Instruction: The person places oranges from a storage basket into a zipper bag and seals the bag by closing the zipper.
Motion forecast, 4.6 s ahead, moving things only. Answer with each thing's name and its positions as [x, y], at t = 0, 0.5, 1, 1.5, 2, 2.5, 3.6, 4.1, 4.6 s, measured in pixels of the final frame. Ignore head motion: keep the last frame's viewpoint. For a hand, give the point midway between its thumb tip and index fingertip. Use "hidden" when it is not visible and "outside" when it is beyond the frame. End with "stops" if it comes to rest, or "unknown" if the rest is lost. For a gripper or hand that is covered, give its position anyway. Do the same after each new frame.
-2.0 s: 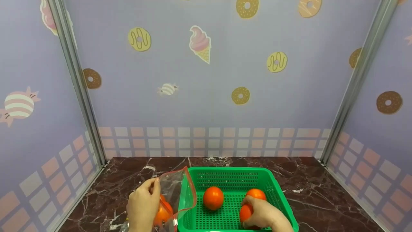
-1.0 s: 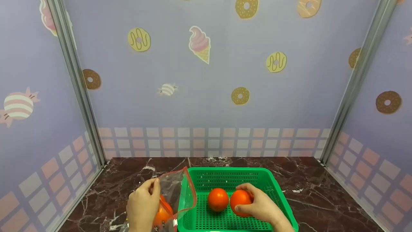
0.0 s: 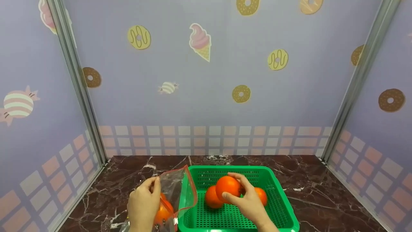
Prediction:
orange: [228, 189] [214, 186] [198, 185] [185, 185] [174, 189] [167, 193] [164, 196] stops
right hand: [223, 180] [210, 177] [194, 175] [180, 175] [167, 182] [160, 187] [165, 184] [170, 181] [178, 174]

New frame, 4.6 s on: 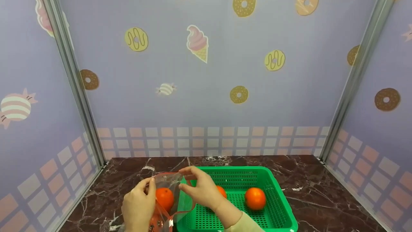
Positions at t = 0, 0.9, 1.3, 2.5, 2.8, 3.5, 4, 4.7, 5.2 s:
orange: [255, 198] [255, 198] [255, 198] [256, 201] [256, 201] [254, 197] [248, 189] [237, 185] [227, 183]
right hand: [176, 176] [208, 167] [222, 175] [248, 200] [251, 202] [246, 194] [236, 184] [227, 177] [220, 172]

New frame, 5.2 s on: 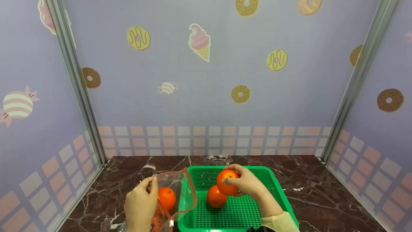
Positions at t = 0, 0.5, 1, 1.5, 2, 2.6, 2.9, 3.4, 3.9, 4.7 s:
orange: [228, 182] [213, 184] [197, 186] [184, 191] [174, 199] [165, 211] [160, 218] [157, 222] stops
right hand: [221, 172] [208, 173] [193, 174] [178, 180] [167, 188] [163, 198] [162, 204] [165, 200] [170, 196] [182, 182]

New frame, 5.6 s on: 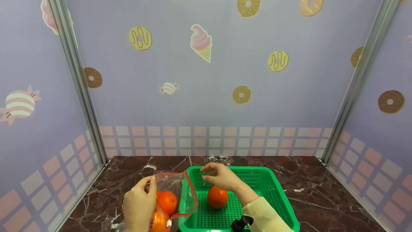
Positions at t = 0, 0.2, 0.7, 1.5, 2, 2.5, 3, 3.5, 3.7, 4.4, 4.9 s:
orange: [218, 197] [218, 197] [218, 197] [217, 198] [217, 198] [217, 195] [216, 190] [215, 183] [214, 180] [213, 178] [206, 179]
right hand: [199, 172] [200, 175] [202, 183] [207, 197] [207, 196] [207, 193] [206, 188] [204, 179] [204, 176] [205, 170] [200, 168]

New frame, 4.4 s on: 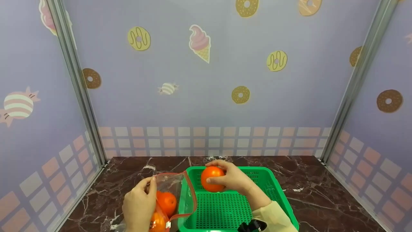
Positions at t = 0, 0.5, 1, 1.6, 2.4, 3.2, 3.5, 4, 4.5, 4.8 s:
clear zipper bag with red seal: [167, 203] [167, 204] [166, 204] [164, 204] [164, 204] [166, 204] [167, 204] [164, 203] [152, 193] [149, 187]
orange: [166, 203] [166, 203] [166, 203] [166, 203] hidden hidden hidden [156, 198] [151, 193] [156, 192]
orange: [212, 179] [205, 179] [190, 186] [174, 192] [168, 200] [167, 208] [164, 217] [159, 217] [156, 206] [155, 194]
left hand: [153, 175] [153, 175] [153, 175] [153, 175] [152, 175] [151, 175] [151, 175] [147, 174] [132, 164] [126, 156]
right hand: [204, 170] [199, 168] [184, 175] [165, 184] [166, 194] [187, 183] [185, 198] [182, 198] [171, 173] [164, 152]

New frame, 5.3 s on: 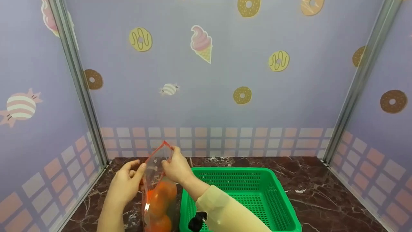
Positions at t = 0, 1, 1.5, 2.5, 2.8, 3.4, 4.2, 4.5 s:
clear zipper bag with red seal: [159, 189] [153, 191] [140, 196] [136, 193] [139, 194] [146, 195] [149, 196] [150, 197]
orange: [166, 191] [164, 194] [155, 201] [156, 197] [159, 199] [162, 204] hidden hidden
orange: [156, 202] [147, 203] [131, 202] [132, 197] [135, 199] [140, 199] [141, 203] [141, 202]
left hand: [143, 161] [135, 191] [113, 182] [84, 180] [88, 181] [103, 175] [111, 175] [111, 175]
right hand: [165, 150] [164, 152] [174, 158] [176, 148] [177, 149] [128, 165] [117, 173] [118, 173]

